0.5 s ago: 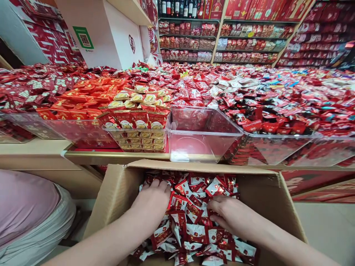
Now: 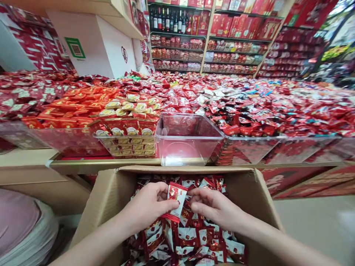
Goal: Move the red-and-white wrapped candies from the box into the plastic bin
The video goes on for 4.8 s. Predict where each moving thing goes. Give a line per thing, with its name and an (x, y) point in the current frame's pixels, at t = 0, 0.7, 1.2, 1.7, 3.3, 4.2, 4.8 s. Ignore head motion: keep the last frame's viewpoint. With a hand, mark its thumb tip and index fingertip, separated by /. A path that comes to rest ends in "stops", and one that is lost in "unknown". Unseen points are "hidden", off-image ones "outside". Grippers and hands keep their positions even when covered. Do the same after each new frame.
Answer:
red-and-white wrapped candy: (175, 201) (193, 184) (189, 209) (185, 135) (167, 140) stops
left hand: (178, 202)/(179, 198) (187, 197)/(182, 179) (179, 198)/(181, 191) (137, 162)/(139, 152) (139, 165)/(140, 160) (134, 159)/(134, 155) (163, 174)/(162, 168)
right hand: (192, 206)/(189, 203) (200, 178)/(197, 191) (191, 195)/(192, 200) (190, 133)/(192, 137) (167, 145)/(171, 142) (160, 186)/(159, 186) (177, 196)/(175, 188)

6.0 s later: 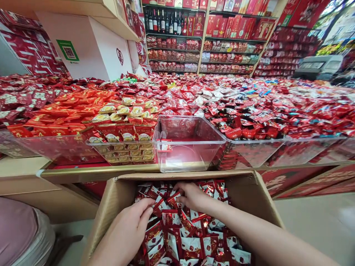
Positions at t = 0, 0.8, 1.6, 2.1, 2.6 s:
red-and-white wrapped candy: (175, 199) (169, 214) hidden hidden hidden
red-and-white wrapped candy: hidden hidden (163, 208) (162, 201) (193, 247)
left hand: (151, 207)/(158, 206) (158, 204)/(157, 193) (148, 196)/(148, 189) (154, 202)/(153, 188) (140, 191)/(136, 185)
right hand: (177, 200)/(173, 192) (176, 208)/(180, 204) (158, 203)/(162, 206) (172, 194)/(178, 197) (177, 206)/(174, 207)

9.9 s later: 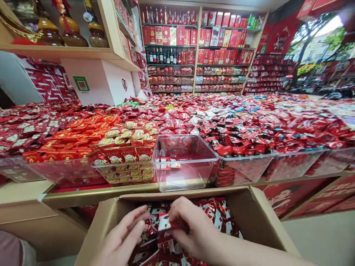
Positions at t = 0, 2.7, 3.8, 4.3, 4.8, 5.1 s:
red-and-white wrapped candy: (165, 225) hidden hidden (185, 162) stops

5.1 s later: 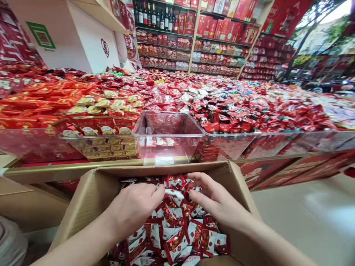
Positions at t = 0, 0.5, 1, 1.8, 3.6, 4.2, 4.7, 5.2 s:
red-and-white wrapped candy: (174, 194) (177, 191) (166, 194) (164, 184) (175, 140) stops
left hand: (154, 196)/(161, 192) (171, 188)/(168, 174) (155, 181)/(159, 174) (146, 179)/(156, 191) unknown
right hand: (192, 194)/(187, 181) (181, 205)/(186, 191) (180, 206)/(172, 201) (178, 191)/(170, 188) (159, 145)/(157, 141) (147, 126)/(148, 125) (168, 193)/(165, 183) (177, 174)/(172, 185)

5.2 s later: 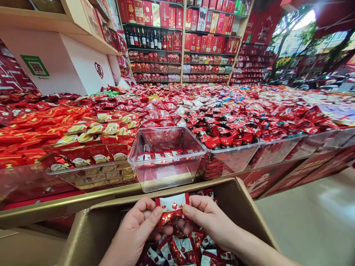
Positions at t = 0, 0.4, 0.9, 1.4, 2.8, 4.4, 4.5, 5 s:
red-and-white wrapped candy: (172, 208) (173, 215) outside stops
red-and-white wrapped candy: hidden hidden hidden (170, 231) (179, 219) (151, 175) stops
left hand: (167, 206)/(161, 213) (168, 216)/(164, 200) (138, 253)/(146, 250) (166, 231)/(167, 232) (150, 210)/(158, 220) outside outside (169, 223)/(165, 229)
right hand: (184, 207)/(179, 219) (184, 202)/(185, 219) (199, 233)/(201, 236) (179, 233)/(173, 218) (181, 222)/(183, 209) (143, 153)/(146, 151) (143, 161)/(147, 162) (176, 236)/(184, 239)

